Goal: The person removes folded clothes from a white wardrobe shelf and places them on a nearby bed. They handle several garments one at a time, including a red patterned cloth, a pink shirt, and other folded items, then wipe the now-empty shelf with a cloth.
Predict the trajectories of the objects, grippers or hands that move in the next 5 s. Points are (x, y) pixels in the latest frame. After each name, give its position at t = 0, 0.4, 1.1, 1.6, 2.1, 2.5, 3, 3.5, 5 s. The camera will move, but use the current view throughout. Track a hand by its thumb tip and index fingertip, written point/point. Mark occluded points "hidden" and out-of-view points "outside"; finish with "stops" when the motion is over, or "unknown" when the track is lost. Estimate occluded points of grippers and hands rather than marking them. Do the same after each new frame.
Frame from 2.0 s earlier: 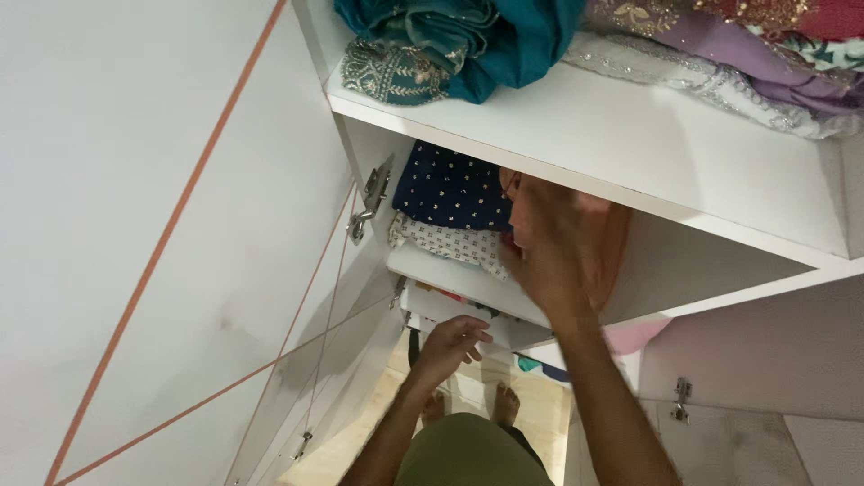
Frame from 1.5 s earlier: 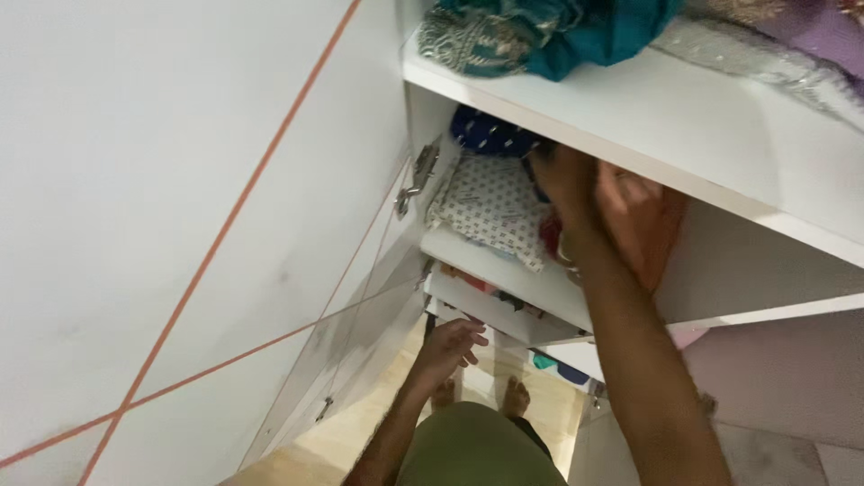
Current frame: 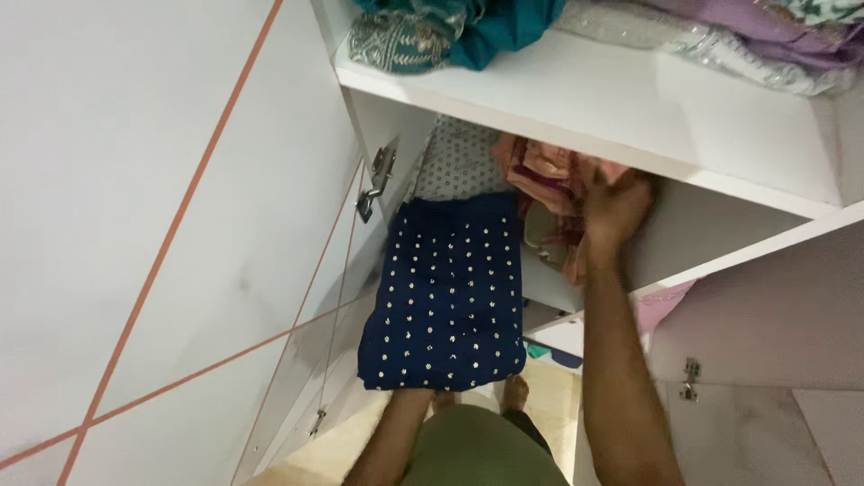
navy dotted folded garment: (445, 294) (449, 299) (447, 312) (378, 379) (372, 380) (365, 391) (370, 388) (375, 387) outside
peach folded garment: (560, 182) (573, 198) (568, 236) (454, 313) (446, 329) (440, 342) (450, 343) (378, 341) outside
olive folded garment: (544, 229) (544, 229) (544, 229) (544, 229) (544, 229) (544, 229) (602, 215) (465, 324) outside
left hand: (400, 314)/(436, 288) (405, 313)/(439, 287) (409, 324)/(441, 296) (401, 339)/(435, 312) (404, 344)/(437, 314) (403, 342)/(435, 312) (405, 339)/(435, 310) (407, 336)/(436, 305) outside
right hand: (594, 160)/(607, 165) (532, 166)/(543, 162) (569, 217)/(584, 211) (424, 397)/(417, 345) (424, 344)/(433, 287) (523, 257)/(557, 213) (582, 235)/(614, 202) (439, 455)/(405, 407) outside

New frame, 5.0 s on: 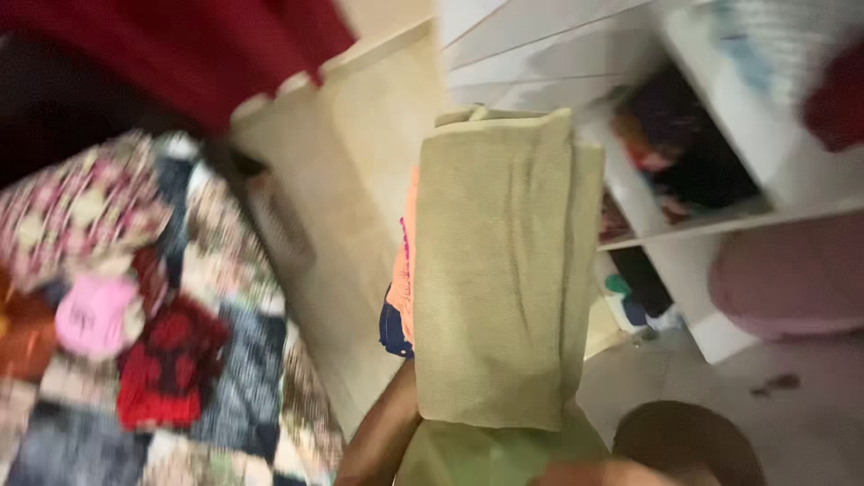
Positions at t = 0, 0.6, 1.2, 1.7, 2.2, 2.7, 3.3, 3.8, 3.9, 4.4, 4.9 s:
navy dotted folded garment: (394, 331) (236, 478) (145, 464) outside outside (175, 483) stops
peach folded garment: (404, 263) (266, 371) (174, 401) outside outside (201, 424) stops
olive folded garment: (502, 270) (235, 384) (73, 360) outside outside (57, 483) (70, 469) stops
left hand: (472, 272)/(497, 254) (264, 373)/(281, 344) (167, 373)/(179, 352) (197, 446)/(204, 431) (234, 453)/(242, 444) (239, 485)/(248, 479) (150, 417)/(117, 430) (246, 376)/(240, 376) (263, 367)/(262, 365) (362, 343)/(363, 338) (439, 301)/(446, 288)
right hand: (517, 428)/(492, 404) outside outside outside/(63, 481) outside (179, 450)/(161, 441) (260, 358)/(260, 344) (330, 319)/(341, 316) (343, 331)/(351, 329) (420, 347)/(423, 344) (469, 334)/(469, 329)

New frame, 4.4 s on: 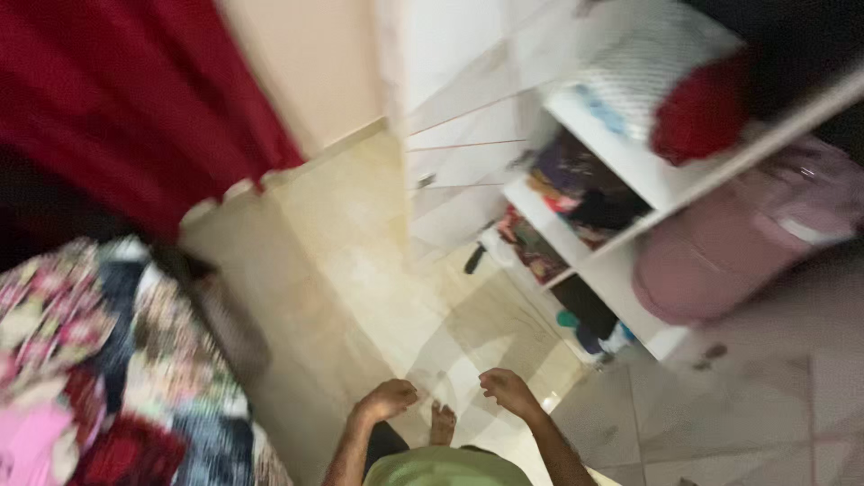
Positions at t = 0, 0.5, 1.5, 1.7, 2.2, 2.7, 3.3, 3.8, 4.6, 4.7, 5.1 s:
bright red folded garment: (705, 105) (705, 105) (713, 123) (711, 133) (711, 135) (717, 126) (536, 268) (427, 335) (265, 456) (241, 459) outside
left hand: (417, 393)/(413, 392) (502, 315)/(501, 305) (694, 153)/(687, 137) (702, 154)/(690, 133) (714, 137)/(701, 139) (672, 114)/(680, 115) (487, 262)/(491, 254) (402, 349)/(397, 338) outside outside outside
right hand: (480, 378)/(478, 378) (526, 350)/(520, 349) (592, 261)/(588, 256) (596, 264)/(591, 260) (602, 267)/(594, 266) (665, 238)/(621, 232) (574, 243)/(545, 245) (450, 308)/(440, 308) (277, 422)/(271, 414) (254, 425)/(246, 418) outside/(94, 482)

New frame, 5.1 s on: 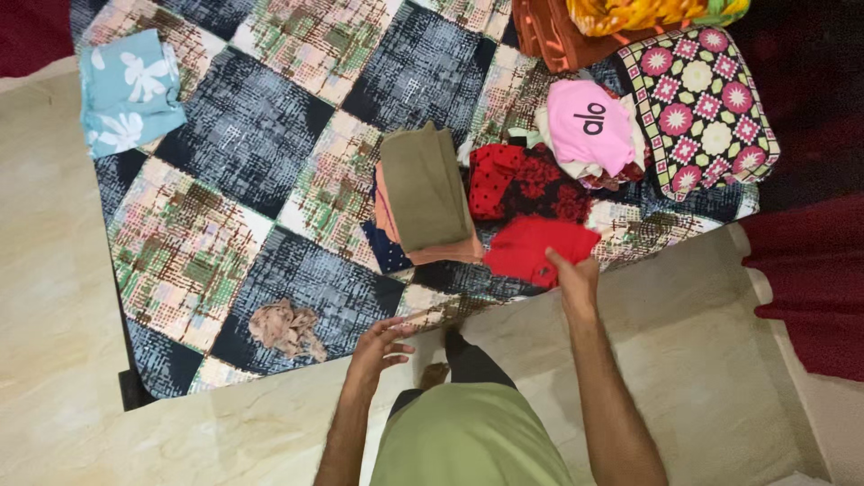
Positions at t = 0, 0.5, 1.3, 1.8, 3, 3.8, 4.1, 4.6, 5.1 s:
bright red folded garment: (537, 250) (548, 196) stops
dark red folded garment: outside outside outside outside outside outside outside outside (588, 393)
left hand: (399, 327)/(401, 320) (424, 282)/(426, 273) (501, 349)/(505, 349) (604, 473)/(600, 475) outside outside outside outside (565, 353)/(579, 333)
right hand: (550, 250)/(562, 235) (563, 279)/(557, 282) (636, 485)/(631, 480) outside outside outside outside outside (619, 424)/(621, 400)

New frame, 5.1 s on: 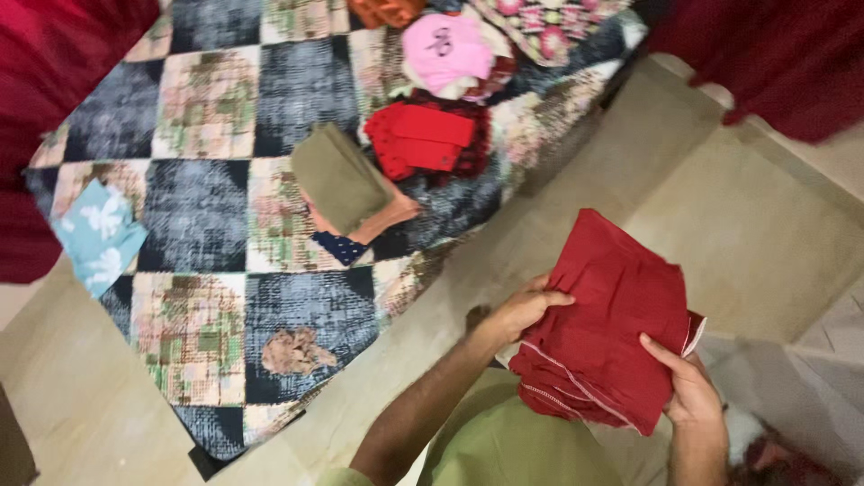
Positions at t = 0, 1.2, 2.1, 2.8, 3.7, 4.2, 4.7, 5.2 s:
dark red folded garment: (605, 321) (412, 124) stops
left hand: (568, 296)/(576, 274) (393, 137)/(345, 132) (646, 282)/(625, 289) (782, 471)/(734, 454) (847, 408)/(814, 428) outside (788, 450)/(806, 442) (773, 384)/(813, 354)
right hand: (645, 336)/(642, 315) (563, 137)/(593, 110) (695, 380)/(675, 397) outside outside outside outside outside

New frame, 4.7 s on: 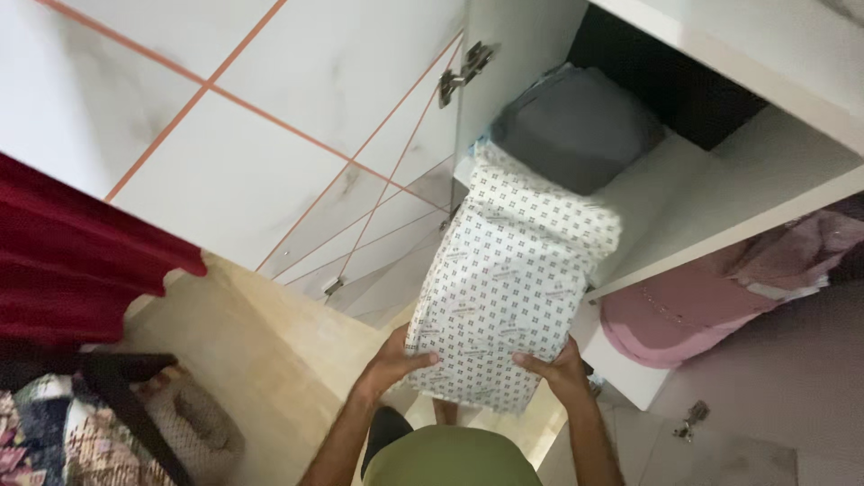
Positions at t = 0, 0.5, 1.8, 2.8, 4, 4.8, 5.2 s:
white patterned bag: (506, 283) (479, 288) (381, 370) (358, 390) (395, 375) (389, 345) (400, 344)
left hand: (439, 358)/(441, 324) (390, 361)/(372, 320) (389, 356)/(411, 334) (384, 365)/(407, 340) (358, 374)/(289, 338) (405, 360)/(409, 364) (365, 369)/(362, 403)
right hand: (517, 357)/(524, 331) (503, 378)/(510, 341) (412, 462)/(370, 430) (400, 409)/(392, 365) (480, 410)/(442, 398) (457, 385)/(419, 345) (434, 360)/(421, 351)

